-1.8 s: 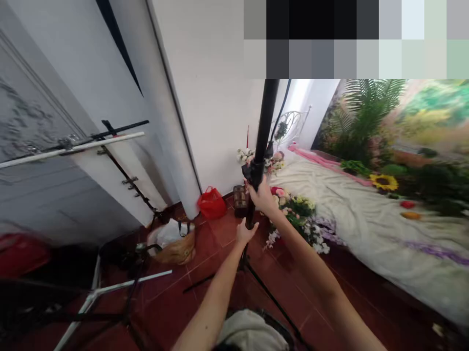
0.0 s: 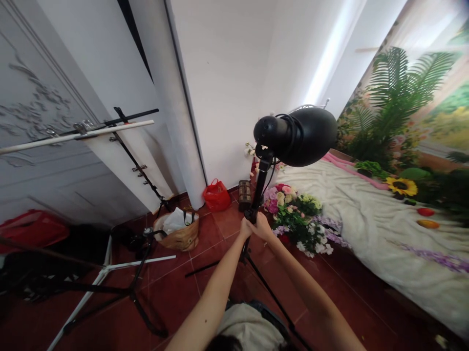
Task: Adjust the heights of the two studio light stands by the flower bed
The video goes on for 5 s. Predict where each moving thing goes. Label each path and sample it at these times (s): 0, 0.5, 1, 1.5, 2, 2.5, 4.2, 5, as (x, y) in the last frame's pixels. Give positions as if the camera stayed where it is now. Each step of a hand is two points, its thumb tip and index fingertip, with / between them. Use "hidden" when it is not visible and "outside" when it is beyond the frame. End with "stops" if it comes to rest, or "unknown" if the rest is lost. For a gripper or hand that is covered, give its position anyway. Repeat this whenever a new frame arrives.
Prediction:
right hand: (250, 222)/(251, 215) (258, 224)/(256, 216) (264, 213)/(261, 212) (261, 215)/(261, 221) (258, 213)/(261, 219) (263, 221)/(258, 216) (256, 220)/(256, 219) (298, 320)/(293, 328)

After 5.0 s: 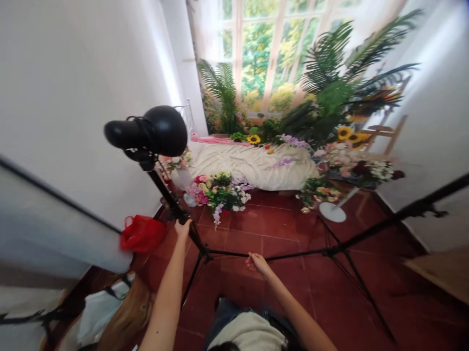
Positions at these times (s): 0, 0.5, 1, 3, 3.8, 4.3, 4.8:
black light stand with red-labelled ZHEYU light: (418, 208) (418, 208) (418, 208) (418, 208) outside stops
left hand: (191, 219)/(187, 216) (229, 268)/(229, 269) (335, 260)/(327, 259) outside outside/(462, 192) (467, 190)/(455, 194) (461, 191)/(452, 195)
right hand: (249, 252)/(250, 259) (341, 281)/(343, 289) (399, 286)/(402, 296) (455, 198)/(447, 201) (455, 196)/(443, 198) outside (467, 196)/(462, 201)

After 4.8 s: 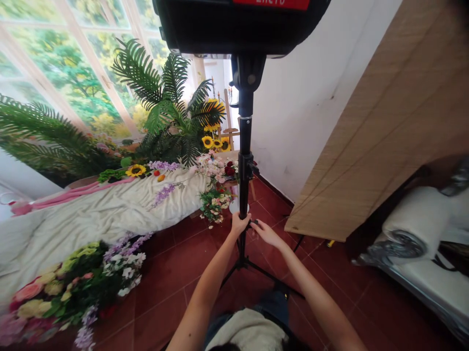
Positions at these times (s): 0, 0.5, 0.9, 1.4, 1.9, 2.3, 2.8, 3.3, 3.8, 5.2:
black light stand with red-labelled ZHEYU light: (245, 165) (245, 166) (245, 167) (245, 167) (246, 160) (246, 171) (245, 200) (246, 205) stops
right hand: (251, 224)/(253, 228) (256, 218)/(250, 232) (259, 226)/(258, 226) (244, 187)/(262, 163) (239, 166)/(241, 161) (239, 177)/(243, 170) (239, 206)/(244, 198) (240, 212)/(244, 203) (254, 225)/(254, 219) (258, 221)/(257, 232)

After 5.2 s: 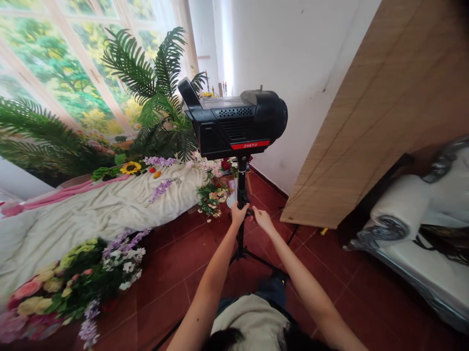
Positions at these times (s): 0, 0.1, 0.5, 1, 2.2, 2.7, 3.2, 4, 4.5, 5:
black light stand with red-labelled ZHEYU light: (242, 193) (242, 193) (242, 193) (242, 193) (240, 205) (243, 206) (243, 206) hidden hidden hidden
left hand: (248, 204)/(246, 206) (248, 204)/(246, 206) (248, 204)/(246, 206) (248, 204)/(246, 206) (240, 223)/(238, 221) unknown
right hand: (254, 207)/(253, 217) (254, 207)/(254, 218) (251, 210)/(251, 214) (251, 209)/(257, 217) (260, 215)/(254, 208) (256, 305)/(250, 308) outside outside unknown

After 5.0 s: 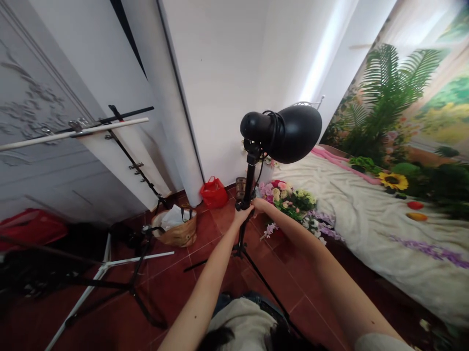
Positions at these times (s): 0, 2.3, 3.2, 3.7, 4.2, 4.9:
black light stand with dome lamp: (248, 195) (247, 194) (248, 195) (248, 196) (247, 191) (250, 167)
right hand: (253, 214)/(249, 207) (258, 224)/(253, 211) (257, 229)/(254, 212) (244, 214)/(248, 200) (241, 203)/(241, 199) (240, 180)/(244, 175)

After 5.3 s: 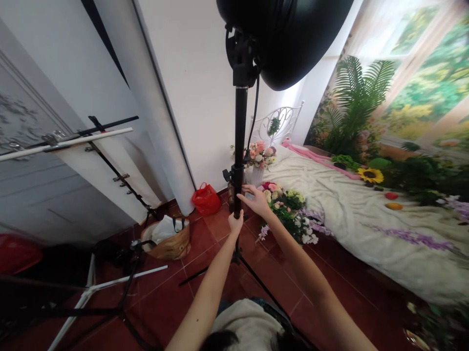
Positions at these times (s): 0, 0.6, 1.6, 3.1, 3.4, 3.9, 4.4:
right hand: (239, 196)/(240, 188) (247, 211)/(242, 210) (251, 212)/(250, 218) (246, 214)/(244, 215) (244, 210)/(244, 216) (242, 210)/(244, 216) (247, 214)/(242, 212)

